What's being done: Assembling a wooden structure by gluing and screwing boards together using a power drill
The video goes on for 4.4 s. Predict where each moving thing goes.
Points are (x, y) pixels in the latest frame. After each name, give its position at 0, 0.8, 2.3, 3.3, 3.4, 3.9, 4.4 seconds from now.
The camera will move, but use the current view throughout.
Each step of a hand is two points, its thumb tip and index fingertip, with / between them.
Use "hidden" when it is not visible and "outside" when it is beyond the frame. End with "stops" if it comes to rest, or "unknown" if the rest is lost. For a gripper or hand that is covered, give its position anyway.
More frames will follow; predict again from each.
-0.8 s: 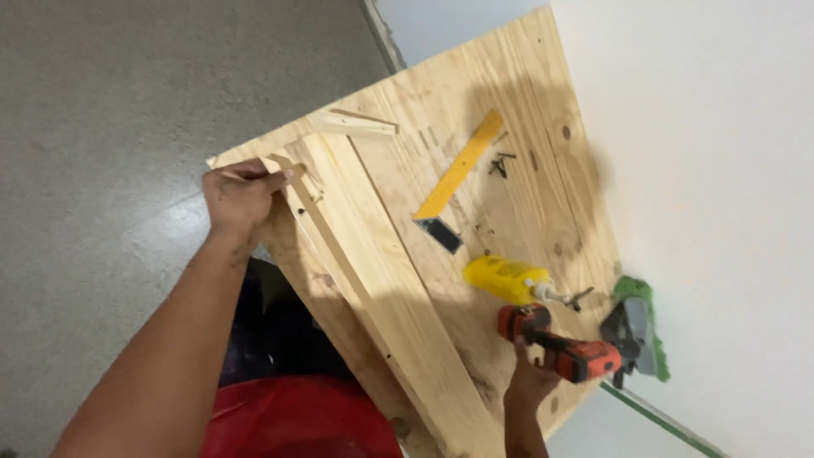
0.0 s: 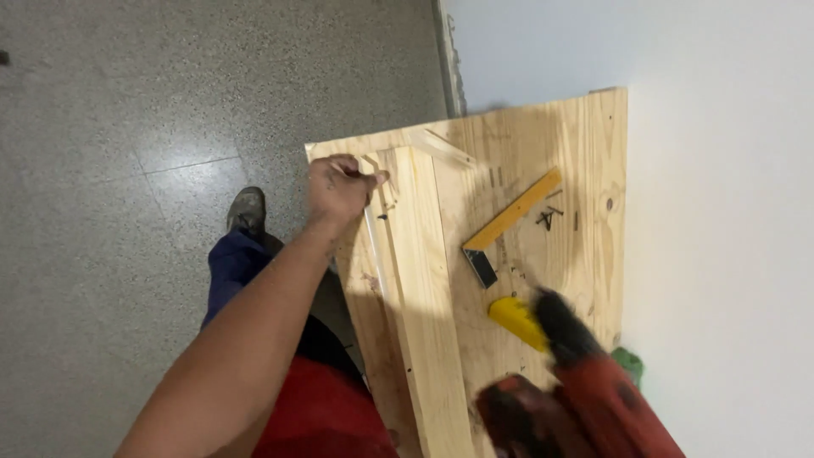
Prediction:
orange and black cordless drill: hidden (464, 266) (476, 269) (464, 265) (462, 265) (468, 275) (507, 275)
small black screw: (383, 216) (383, 216) (383, 216) (373, 215) (372, 214) (381, 217) (408, 222)
left hand: (376, 173)/(358, 170) (379, 177)/(345, 186) (372, 179)/(352, 188) (374, 175)/(362, 183) (371, 174)/(370, 179) (372, 177)/(368, 183) (366, 178)/(364, 183)

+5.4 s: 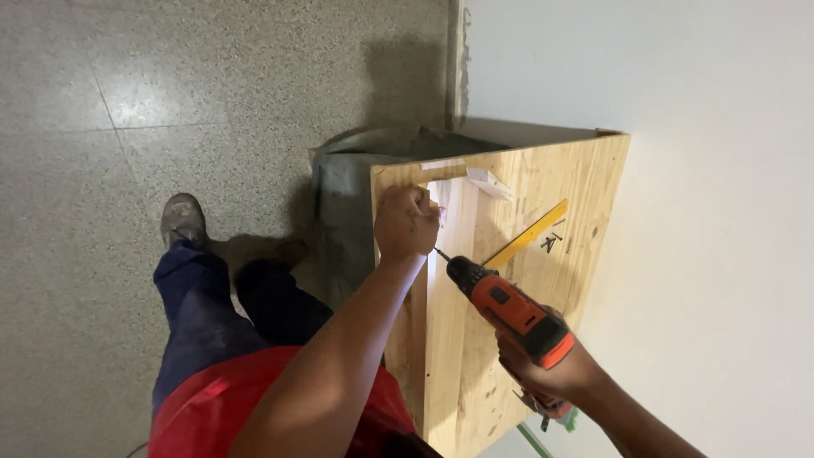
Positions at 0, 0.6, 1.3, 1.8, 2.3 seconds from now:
right hand: (498, 347)/(507, 342) (494, 335)/(484, 319) (490, 328)/(489, 320) (492, 328)/(499, 327) (492, 338)/(495, 337)

